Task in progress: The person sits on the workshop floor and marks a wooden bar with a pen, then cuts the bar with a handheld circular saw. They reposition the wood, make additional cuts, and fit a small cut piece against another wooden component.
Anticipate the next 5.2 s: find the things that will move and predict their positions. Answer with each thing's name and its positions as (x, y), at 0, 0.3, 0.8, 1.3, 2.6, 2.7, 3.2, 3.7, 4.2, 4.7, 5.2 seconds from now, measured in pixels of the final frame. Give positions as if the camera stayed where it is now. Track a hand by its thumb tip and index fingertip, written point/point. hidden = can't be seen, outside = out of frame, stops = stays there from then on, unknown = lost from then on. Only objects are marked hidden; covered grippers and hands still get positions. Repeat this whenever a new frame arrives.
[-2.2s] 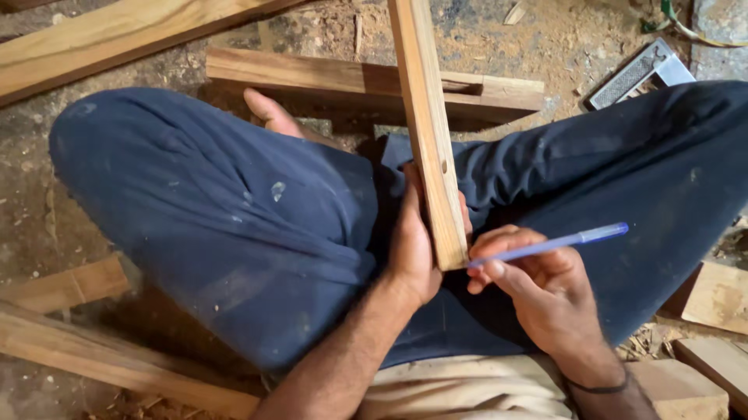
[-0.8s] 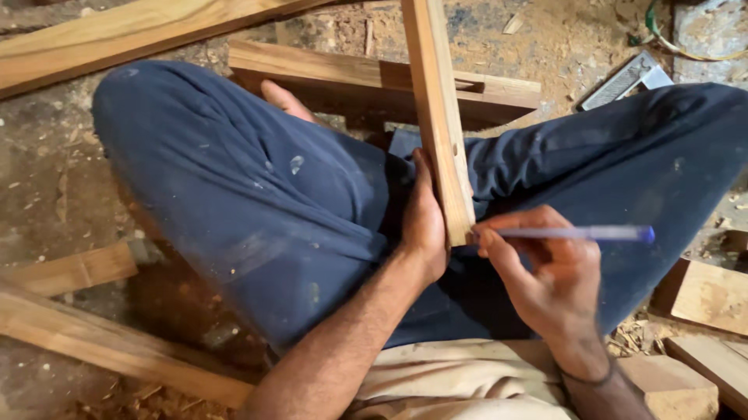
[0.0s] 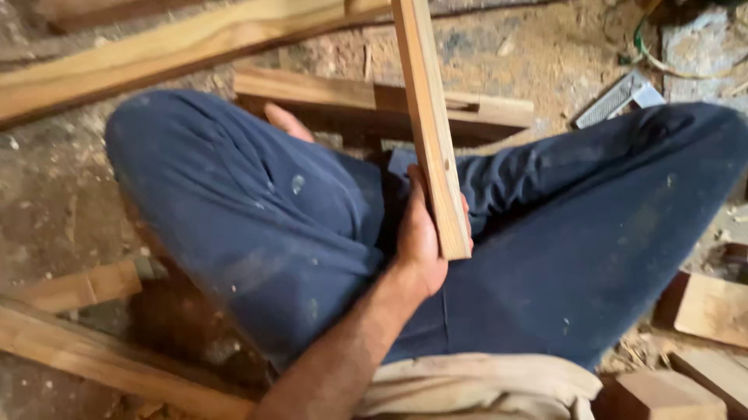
long tapered wooden bar: (431, 120) (441, 126) (453, 118) (457, 146) (457, 154) (456, 152) (452, 148) (447, 149) (445, 154) (440, 154) (438, 157)
blue ballpoint pen: (590, 263) (626, 282) (691, 223) (566, 264) (570, 274) (563, 256) (559, 245) (562, 271) (577, 272) (543, 271) (547, 271)
left hand: (408, 174)/(457, 195) (423, 175)/(468, 203) (434, 183)/(472, 201) (439, 192)/(480, 214) (437, 193)/(477, 215) (438, 190)/(477, 212) (434, 192)/(475, 214) (428, 192)/(469, 215) (423, 192)/(468, 221) (417, 191)/(461, 212) (414, 191)/(460, 214)
right hand: (613, 260)/(609, 252) (579, 189)/(574, 183) (614, 229)/(605, 224) (520, 262)/(519, 258) (506, 262)/(507, 259) (505, 252)/(505, 249) (501, 246)/(503, 244) (499, 266)/(502, 262) (516, 274)/(519, 270) (496, 281)/(499, 268) (494, 280)/(496, 270)

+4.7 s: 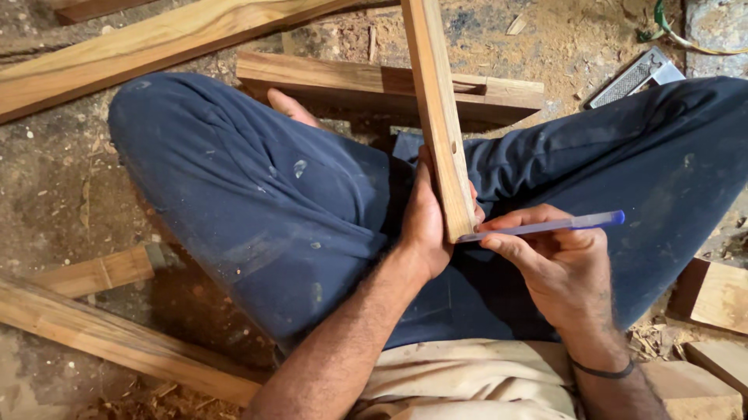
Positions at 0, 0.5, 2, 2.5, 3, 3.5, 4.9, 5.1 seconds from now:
long tapered wooden bar: (439, 112) (437, 115) (429, 115) (424, 109) (415, 99) (406, 103) (371, 87) (360, 68)
blue ballpoint pen: (542, 228) (546, 227) (541, 233) (533, 217) (526, 216) (515, 229) (461, 236) (557, 212)
left hand: (416, 151)/(461, 173) (412, 150)/(460, 174) (402, 147)/(452, 174) (399, 146)/(449, 175) (390, 143)/(440, 169) (378, 138)/(430, 163) (346, 126)/(400, 160) (338, 122)/(392, 159)
right hand: (494, 239)/(498, 226) (492, 237)/(494, 228) (480, 241)/(484, 231) (473, 228)/(476, 220) (463, 224)/(466, 216) (447, 227)/(453, 220) (395, 235)/(402, 225) (477, 207)/(480, 206)

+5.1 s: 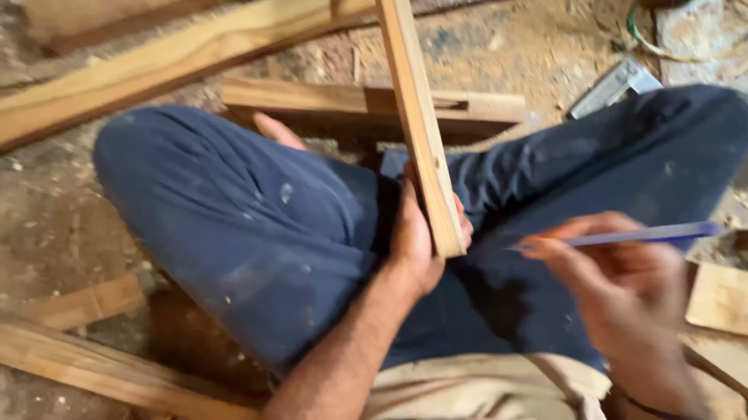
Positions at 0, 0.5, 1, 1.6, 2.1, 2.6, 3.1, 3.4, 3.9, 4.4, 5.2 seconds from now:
long tapered wooden bar: (421, 119) (422, 135) (414, 133) (412, 134) (413, 133) (418, 136) (425, 138) (432, 140) (441, 146) (447, 148) (458, 154)
blue ballpoint pen: (614, 238) (546, 230) (536, 242) (527, 241) (519, 217) (562, 275) (532, 228) (533, 234) (539, 233) (546, 230) (550, 220)
left hand: (401, 164)/(450, 193) (398, 166)/(445, 195) (392, 163)/(438, 192) (389, 162)/(436, 187) (392, 163)/(438, 185) (396, 166)/(439, 186) (403, 168)/(446, 186) (410, 168)/(454, 185) (419, 170)/(463, 186) (428, 174)/(471, 191) (438, 180)/(476, 182)
right hand: (542, 235)/(544, 234) (492, 243)/(497, 237) (470, 249)/(477, 240) (458, 239)/(469, 232) (450, 218)/(462, 211) (474, 285)/(480, 280) (475, 235)/(477, 228) (477, 236)/(479, 228) (481, 235)/(484, 226) (484, 233)/(488, 226) (495, 228)/(500, 222)

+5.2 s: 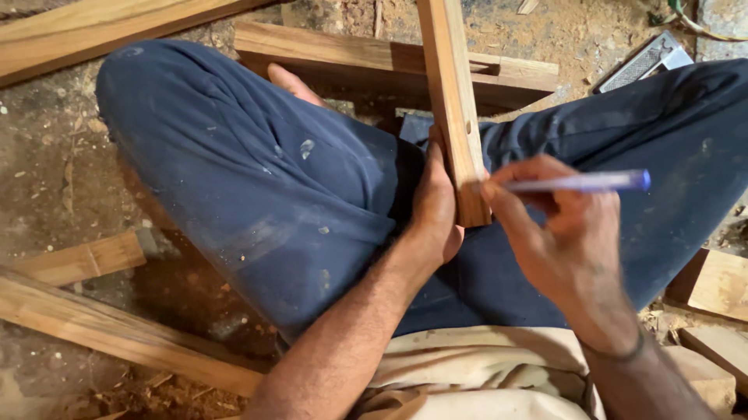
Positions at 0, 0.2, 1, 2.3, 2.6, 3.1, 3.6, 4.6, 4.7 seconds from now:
long tapered wooden bar: (456, 105) (458, 111) (452, 112) (452, 110) (444, 92) (433, 89) (421, 89) (385, 73) (385, 81)
blue ballpoint pen: (563, 183) (555, 268) (577, 221) (585, 239) (552, 206) (535, 207) (510, 183) (467, 171) (453, 215)
left hand: (429, 135)/(474, 141) (434, 137)/(479, 152) (422, 133)/(469, 154) (425, 134)/(469, 149) (419, 132)/(466, 152) (408, 128)/(457, 146) (397, 119)/(444, 134) (361, 105)/(402, 110) (362, 103)/(405, 120)
right hand: (491, 191)/(499, 184) (498, 272)/(501, 264) (506, 220)/(511, 212) (519, 243)/(520, 237) (488, 209)/(492, 202) (473, 209)/(476, 199) (449, 189)/(455, 181) (405, 178)/(412, 167) (404, 219)/(407, 208)

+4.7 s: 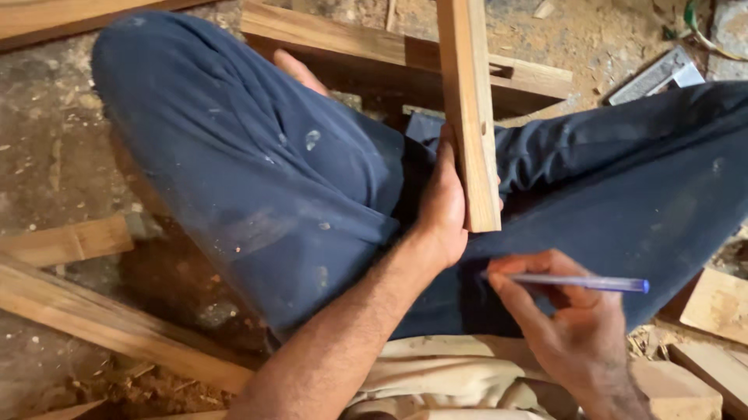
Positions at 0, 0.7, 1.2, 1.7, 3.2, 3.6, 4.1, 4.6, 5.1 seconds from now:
long tapered wooden bar: (471, 108) (461, 103) (455, 100) (449, 103) (446, 90) (471, 59) outside outside outside
blue ballpoint pen: (566, 280) (584, 228) (576, 222) (569, 228) (542, 260) (598, 280) outside outside outside
left hand: (443, 131)/(487, 154) (431, 128)/(481, 153) (425, 125)/(474, 151) (419, 129)/(466, 150) (419, 119)/(468, 134) (440, 124)/(497, 126) outside/(608, 31) outside outside
right hand: (500, 276)/(503, 263) (515, 222)/(517, 216) (498, 218)/(506, 211) (486, 217)/(498, 210) (489, 227)/(494, 207) (556, 255)/(575, 211) (726, 297)/(734, 281) (662, 219)/(703, 238) (648, 199)/(691, 222)

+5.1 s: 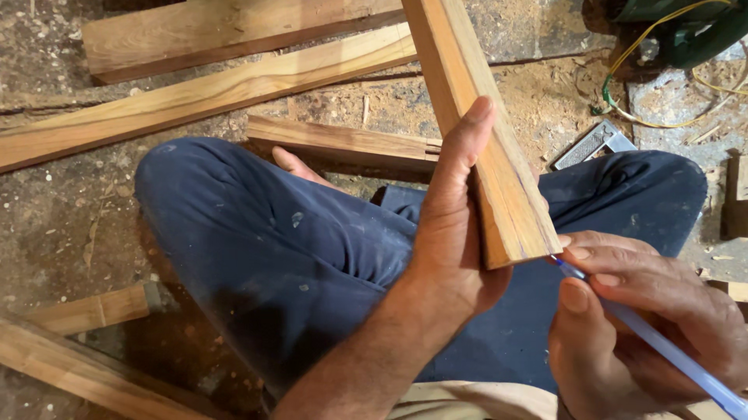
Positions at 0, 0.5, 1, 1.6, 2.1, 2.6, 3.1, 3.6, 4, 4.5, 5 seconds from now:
long tapered wooden bar: (475, 114) (477, 113) (485, 119) (491, 109) (490, 111) (493, 113) (496, 93) (491, 70) (333, 106) (380, 114) (421, 138)
blue ballpoint pen: (652, 338) (624, 346) (615, 347) (650, 329) (643, 334) (652, 324) (661, 324) (684, 302) (735, 294) (657, 282) (661, 287)
left hand: (470, 112)/(508, 131) (461, 104)/(505, 116) (469, 102)/(503, 97) (479, 93)/(522, 100) (478, 86)/(511, 87) (479, 91)/(511, 88) (468, 86)/(511, 89) (456, 75)/(537, 122) (281, 187)/(385, 171) (362, 179)/(423, 177) (395, 173)/(469, 208)
right hand: (571, 274)/(601, 290) (542, 269)/(571, 282) (535, 263)/(557, 274) (563, 272)/(602, 294) (561, 273)/(594, 288) (560, 275)/(591, 287) (573, 266)/(608, 288) (576, 256)/(598, 264) (663, 245)/(679, 255) (593, 265)/(602, 271) (571, 288)/(577, 279)

